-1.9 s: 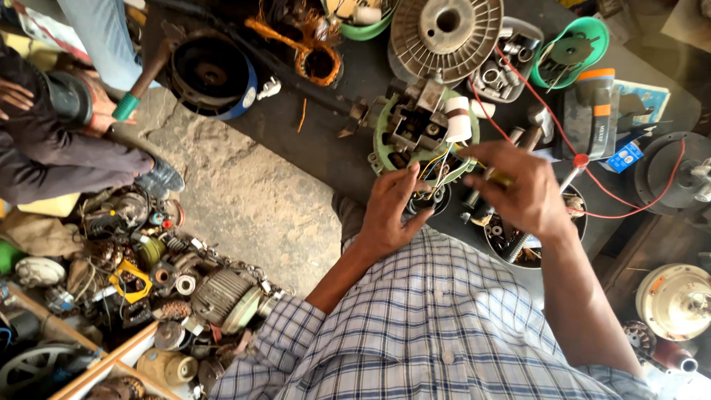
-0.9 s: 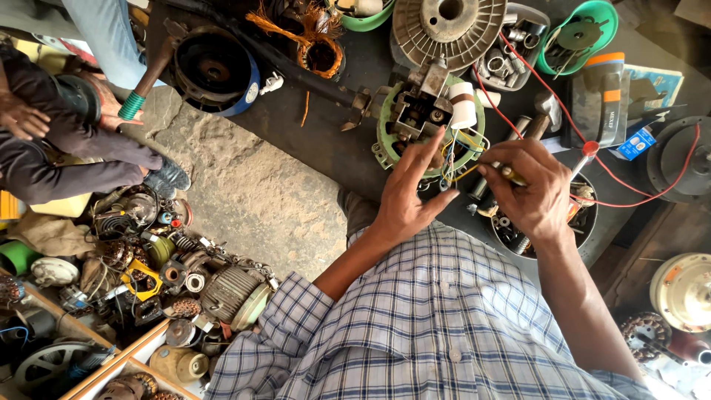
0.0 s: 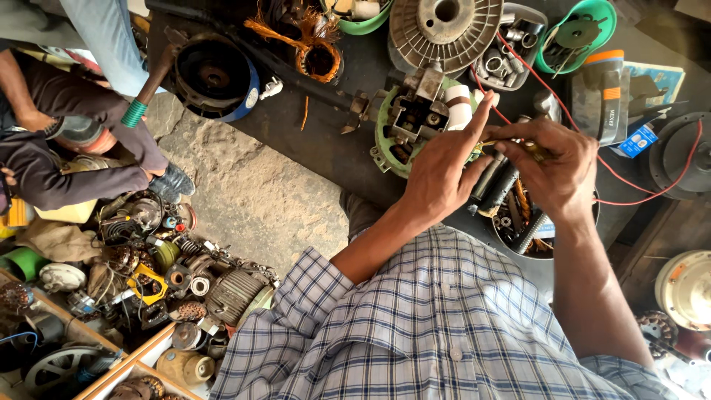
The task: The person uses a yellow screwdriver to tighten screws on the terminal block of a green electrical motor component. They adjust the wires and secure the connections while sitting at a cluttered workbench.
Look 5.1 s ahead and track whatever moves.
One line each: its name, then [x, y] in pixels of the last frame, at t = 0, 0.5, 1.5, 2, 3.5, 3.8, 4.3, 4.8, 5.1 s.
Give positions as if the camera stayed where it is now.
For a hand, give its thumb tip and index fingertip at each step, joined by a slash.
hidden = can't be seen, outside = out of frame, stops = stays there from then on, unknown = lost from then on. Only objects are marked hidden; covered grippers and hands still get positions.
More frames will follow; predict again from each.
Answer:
yellow screwdriver: [531, 148] [525, 154] [526, 165] [531, 162] [531, 172] [522, 173] [539, 167] [482, 227] [464, 209]
yellow lead wires: [484, 142] [486, 148] [495, 150] [496, 157] [503, 149] [496, 150] [506, 149] [507, 132] [507, 132]
white lead wires: [440, 172] [440, 172] [440, 172] [440, 172] [440, 172] [440, 172] [440, 172] [442, 187] [445, 195]
left hand: [493, 159]/[486, 93] [483, 151]/[493, 96] [488, 158]/[501, 109] [482, 160]/[490, 144] [478, 161]/[481, 152] [475, 160]/[471, 156] [430, 182]/[445, 152] [431, 206]/[440, 161] [437, 197]/[442, 158]
right hand: [500, 147]/[501, 132] [489, 152]/[500, 144] [496, 158]/[506, 147] [494, 167]/[504, 159] [492, 158]/[508, 143] [487, 156]/[498, 146] [521, 148]/[521, 147] [458, 214]/[456, 206] [438, 202]/[445, 186]

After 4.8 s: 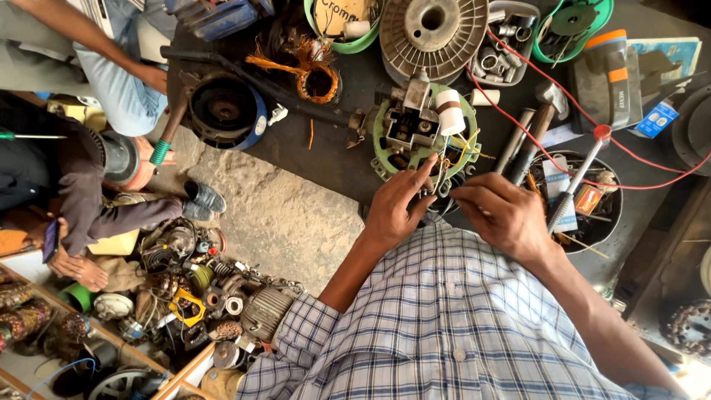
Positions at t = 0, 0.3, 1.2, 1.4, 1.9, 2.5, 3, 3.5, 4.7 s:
yellow screwdriver: [487, 211] [468, 197] [439, 186] [432, 183] [452, 161] [465, 156] [464, 161] [438, 175] [446, 166]
white lead wires: [440, 178] [443, 184] [421, 156] [416, 157] [426, 129] [449, 121] [446, 125] [432, 139] [434, 134]
left hand: [435, 198]/[434, 153] [438, 189]/[431, 149] [407, 176]/[426, 126] [401, 170]/[431, 121] [391, 130]/[418, 106] [421, 133]/[487, 77] [419, 112]/[481, 81] [424, 109]/[474, 75] [423, 134]/[457, 96]
right hand: [461, 202]/[457, 195] [442, 193]/[446, 177] [416, 171]/[419, 164] [410, 173]/[418, 169] [426, 142]/[440, 138] [452, 137]/[456, 128] [452, 140]/[458, 135] [420, 157]/[428, 147] [432, 152]/[442, 131]

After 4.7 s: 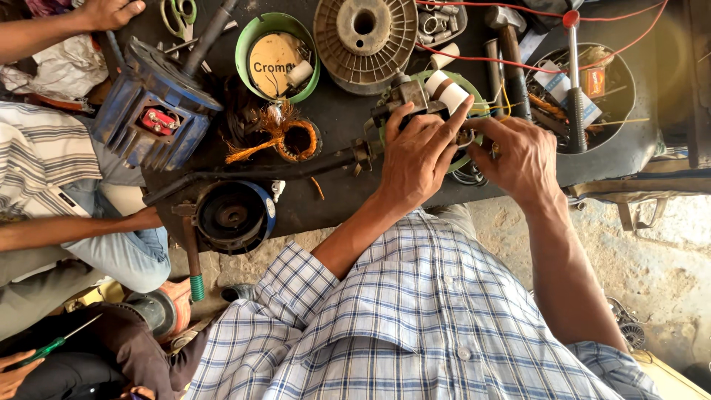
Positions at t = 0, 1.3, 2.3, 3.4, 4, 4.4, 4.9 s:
yellow screwdriver: [494, 150] hidden [502, 153] [479, 154] [512, 143] [466, 114] [437, 112]
white lead wires: [467, 133] [465, 133] [465, 139] [464, 123] [435, 141] stops
left hand: [457, 140]/[468, 97] [460, 130]/[464, 83] [462, 139]/[467, 90] [442, 192]/[443, 184] [453, 182]/[446, 177] [438, 155]/[413, 137] [436, 154]/[398, 136]
right hand: [473, 146]/[470, 125] [474, 153]/[474, 126] [465, 150]/[469, 140] [463, 150]/[474, 143] [486, 130]/[485, 122] [468, 123]/[471, 101] [438, 116]/[435, 101]

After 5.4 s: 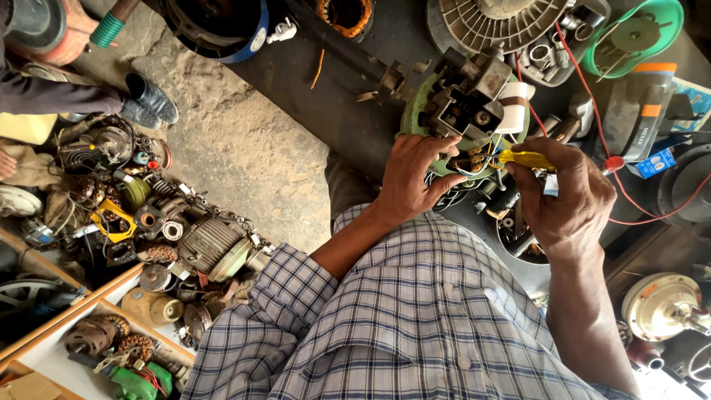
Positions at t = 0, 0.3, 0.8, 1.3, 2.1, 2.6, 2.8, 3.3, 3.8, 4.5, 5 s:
yellow screwdriver: [522, 159] [519, 158] [497, 159] [505, 160] [519, 169] [534, 174] [526, 170] [508, 163] [507, 163] [508, 166] [510, 171]
right hand: [512, 159]/[537, 152] [506, 162]/[534, 146] [494, 168]/[491, 146] [502, 162]/[501, 133] [498, 162]/[524, 149] [517, 165]/[542, 152] [507, 166]/[533, 153] [489, 160]/[506, 145] [497, 167]/[497, 137] [500, 168]/[500, 146] [499, 169]/[509, 158]

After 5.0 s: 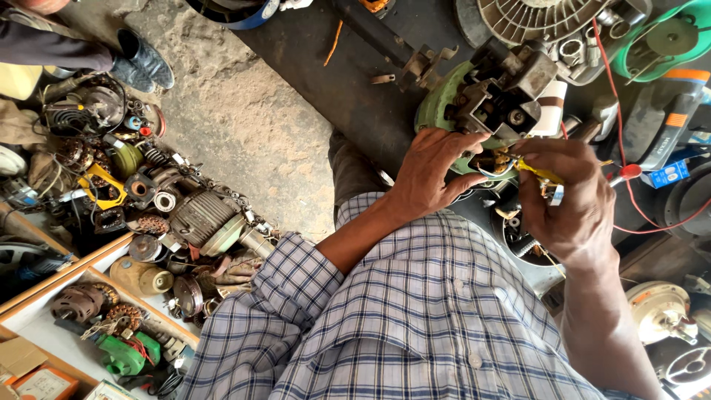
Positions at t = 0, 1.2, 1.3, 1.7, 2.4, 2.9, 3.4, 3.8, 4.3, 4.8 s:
yellow screwdriver: [537, 171] [528, 162] [525, 165] [532, 162] [505, 194] [522, 183] [533, 177] [529, 172] [500, 201] [509, 222]
white lead wires: [497, 173] [497, 173] [497, 173] [497, 173] [487, 170] [487, 165] [492, 165] [491, 161] [515, 158] [526, 189]
left hand: [485, 185]/[484, 133] [479, 186]/[478, 136] [479, 186]/[478, 136] [482, 186]/[480, 134] [481, 182]/[477, 132] [479, 161]/[478, 117] [486, 155]/[507, 99] [480, 149]/[532, 96] [502, 127]/[551, 102] [498, 205]/[600, 192]
right hand: [523, 168]/[538, 157] [522, 164]/[536, 142] [513, 172]/[528, 154] [525, 160]/[542, 146] [485, 176]/[495, 171] [499, 167]/[508, 167] [494, 170]/[509, 164] [499, 167]/[508, 159] [496, 188]/[506, 174] [511, 199]/[524, 200]

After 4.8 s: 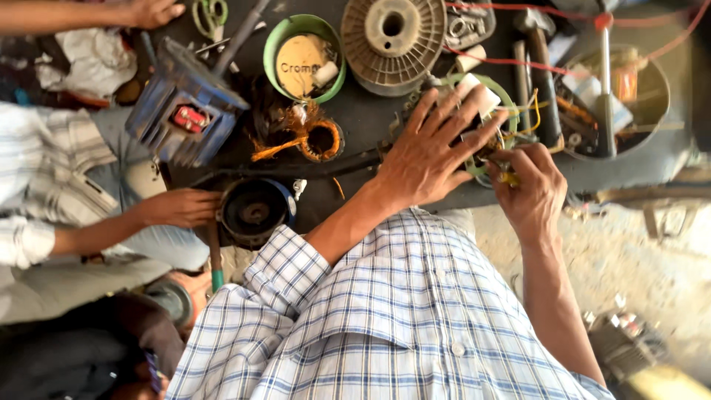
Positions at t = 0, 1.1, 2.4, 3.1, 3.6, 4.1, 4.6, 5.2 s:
yellow screwdriver: [508, 178] [519, 178] [524, 176] [513, 170] [503, 168] [507, 163] [491, 156] [556, 95]
white lead wires: [497, 144] [518, 142] [521, 143] [513, 135] [503, 133] [499, 125] [477, 127] [476, 120]
left hand: [479, 179]/[504, 114] [488, 170]/[528, 107] [491, 172]/[532, 110] [484, 208]/[497, 171] [479, 203]/[488, 154] [473, 194]/[479, 158] [472, 161]/[467, 149] [468, 145]/[462, 127]
right hand: [490, 163]/[498, 155] [508, 164]/[515, 163] [506, 155]/[528, 154] [498, 155]/[537, 131] [507, 161]/[523, 110] [494, 152]/[500, 143] [481, 151]/[490, 146] [520, 95]/[528, 95]

